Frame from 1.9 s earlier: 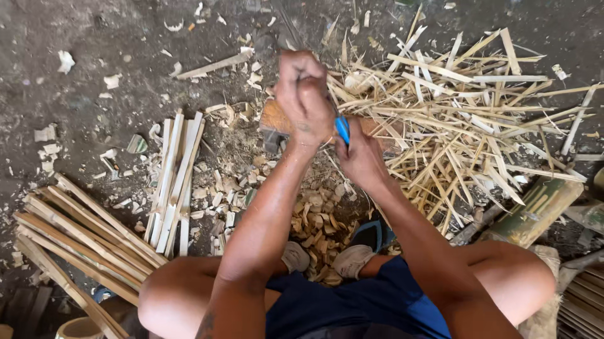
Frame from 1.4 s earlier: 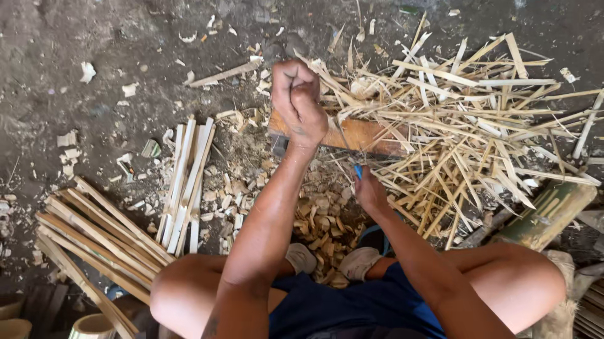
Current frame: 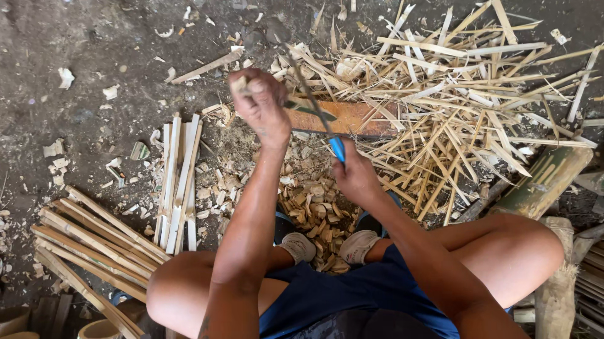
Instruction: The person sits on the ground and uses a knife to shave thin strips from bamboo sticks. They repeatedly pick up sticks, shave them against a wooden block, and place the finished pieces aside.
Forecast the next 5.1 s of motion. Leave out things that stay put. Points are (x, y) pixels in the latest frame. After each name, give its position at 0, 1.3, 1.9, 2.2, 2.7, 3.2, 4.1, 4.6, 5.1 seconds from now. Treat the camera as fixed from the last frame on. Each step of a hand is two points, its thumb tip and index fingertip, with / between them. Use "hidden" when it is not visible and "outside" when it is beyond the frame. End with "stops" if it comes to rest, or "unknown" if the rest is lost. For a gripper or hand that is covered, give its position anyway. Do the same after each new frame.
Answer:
knife with blue handle: (317, 108) (323, 127) (347, 126) (346, 128) (326, 116) (341, 119) (310, 109) (348, 119) (325, 113)
green-skinned bamboo stick: (283, 102) (264, 104) (282, 112) (283, 112) (285, 117) (293, 124) (284, 110) (290, 117) (283, 108)
left hand: (254, 85)/(260, 80) (207, 92)/(224, 97) (246, 94)/(254, 95) (257, 107)/(260, 94) (262, 113)/(272, 105) (268, 117)/(271, 113) (284, 96)/(272, 93) (279, 99)/(270, 95) (283, 93)/(266, 84)
right hand: (338, 167)/(340, 151) (340, 161)/(349, 146) (355, 169)/(362, 157) (354, 170)/(361, 161) (333, 154)/(342, 143) (344, 156)/(351, 152) (333, 158)/(336, 146) (351, 155)/(359, 143) (334, 158)/(344, 143)

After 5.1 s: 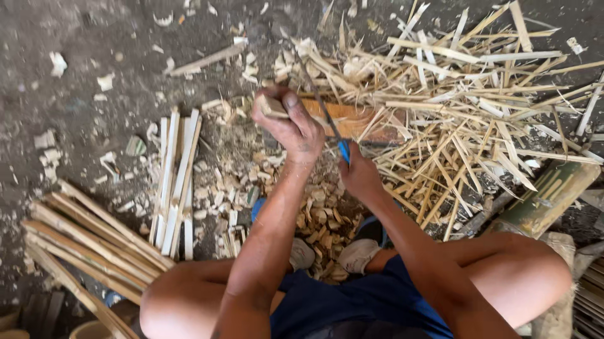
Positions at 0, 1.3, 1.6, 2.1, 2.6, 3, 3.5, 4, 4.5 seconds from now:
knife with blue handle: (327, 115) (374, 105) (302, 119) (248, 172) (215, 177) (212, 172) (275, 124) (363, 103) (345, 88)
green-skinned bamboo stick: (283, 110) (295, 71) (248, 134) (252, 268) (252, 268) hidden hidden hidden hidden
pale bamboo stick: hidden hidden hidden (190, 182) (190, 182) (191, 178) (191, 114) (307, 80) (318, 98)
left hand: (286, 96)/(268, 87) (304, 57)/(286, 23) (256, 51)/(242, 50) (230, 212)/(218, 199) (204, 207)/(200, 197) (198, 197)/(192, 182) (190, 97)/(177, 83) (295, 42)/(297, 29) (298, 76)/(299, 66)
right hand: (335, 161)/(345, 146) (375, 151)/(379, 152) (324, 165)/(325, 161) (281, 197)/(288, 196) (250, 202)/(256, 201) (245, 200)/(250, 199) (296, 175)/(297, 171) (364, 166)/(369, 165) (364, 157)/(370, 141)

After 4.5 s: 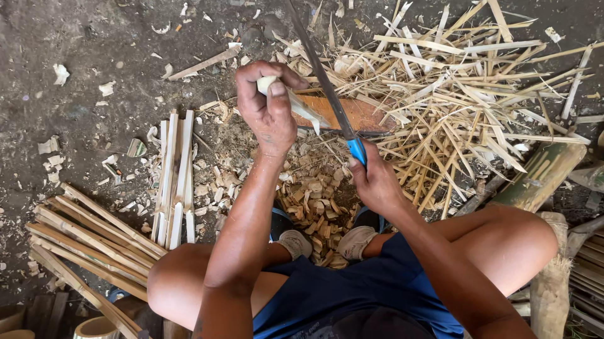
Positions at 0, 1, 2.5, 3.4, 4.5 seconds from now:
knife with blue handle: (329, 92) (318, 78) (324, 109) (347, 113) (325, 90)
pale bamboo stick: (294, 104) (309, 103) (286, 110) (285, 86) (291, 82)
left hand: (272, 82)/(274, 72) (277, 97)/(294, 95) (244, 92)/(263, 90) (270, 71)/(269, 57) (300, 78)/(301, 75)
right hand: (353, 162)/(359, 146) (345, 143)/(347, 128) (332, 150)/(336, 143) (355, 156)/(361, 149) (347, 138)/(351, 128)

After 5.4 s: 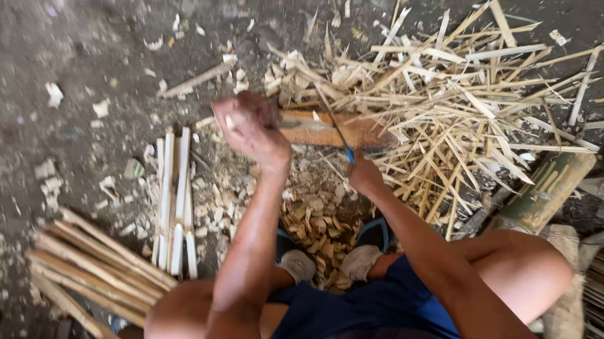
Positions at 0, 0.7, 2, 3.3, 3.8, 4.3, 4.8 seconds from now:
knife with blue handle: (338, 130) (333, 96) (343, 135) (341, 127) (307, 103) (320, 119) (335, 139)
pale bamboo stick: (281, 122) (310, 106) (301, 80) (288, 71) (290, 98) (282, 107) (278, 133)
left hand: (230, 106)/(245, 100) (286, 79)/(295, 72) (292, 61)/(299, 51) (293, 71)/(287, 50) (282, 89)/(273, 74) (256, 95)/(258, 87) (227, 137)/(243, 128)
right hand: (341, 165)/(347, 154) (358, 165)/(363, 153) (352, 163)/(360, 152) (350, 170)/(354, 169) (331, 167)/(334, 149) (340, 169)/(346, 156) (337, 164)/(345, 150)

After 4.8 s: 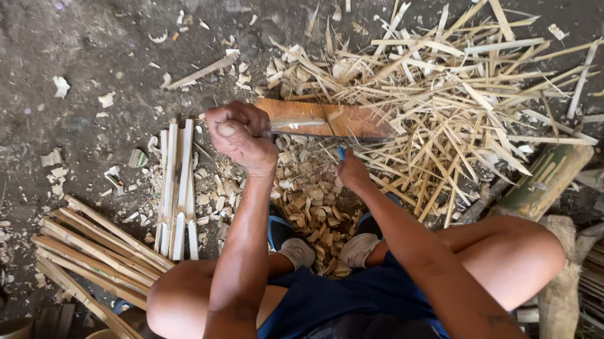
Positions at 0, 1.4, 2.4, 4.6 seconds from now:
knife with blue handle: (333, 134) (340, 130) (305, 98) (293, 125)
pale bamboo stick: (276, 125) (278, 108) (231, 77) hidden
left hand: (225, 128)/(241, 120) (246, 120)/(242, 108) (269, 62)/(273, 55) unknown
right hand: (336, 158)/(343, 145) (338, 150)/(347, 138) (323, 152)/(327, 134) (320, 166)/(323, 160)

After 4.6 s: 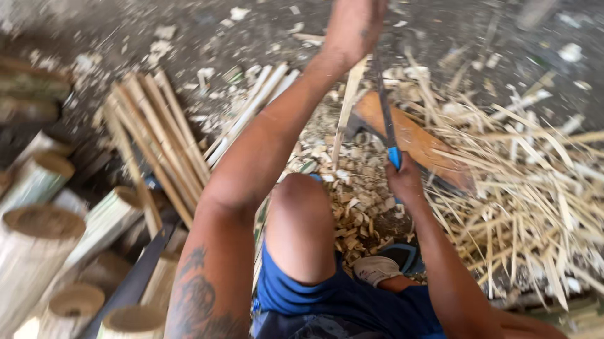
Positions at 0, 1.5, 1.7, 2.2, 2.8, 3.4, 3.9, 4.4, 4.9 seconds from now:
knife with blue handle: (386, 115) (279, 133) (281, 132) (284, 131) (392, 126) (443, 112) (431, 65) (433, 49) (421, 63)
pale bamboo stick: (269, 102) (269, 102) (252, 125) (251, 136) (351, 51) (422, 56) (431, 68) (434, 65) (438, 70)
right hand: (389, 164)/(394, 161) (301, 166)/(306, 165) (296, 163)/(301, 164) (300, 165)/(304, 165) (383, 178)/(385, 173) (430, 163)/(439, 156) (428, 130)/(432, 124) (430, 123)/(437, 111) (423, 119)/(431, 111)

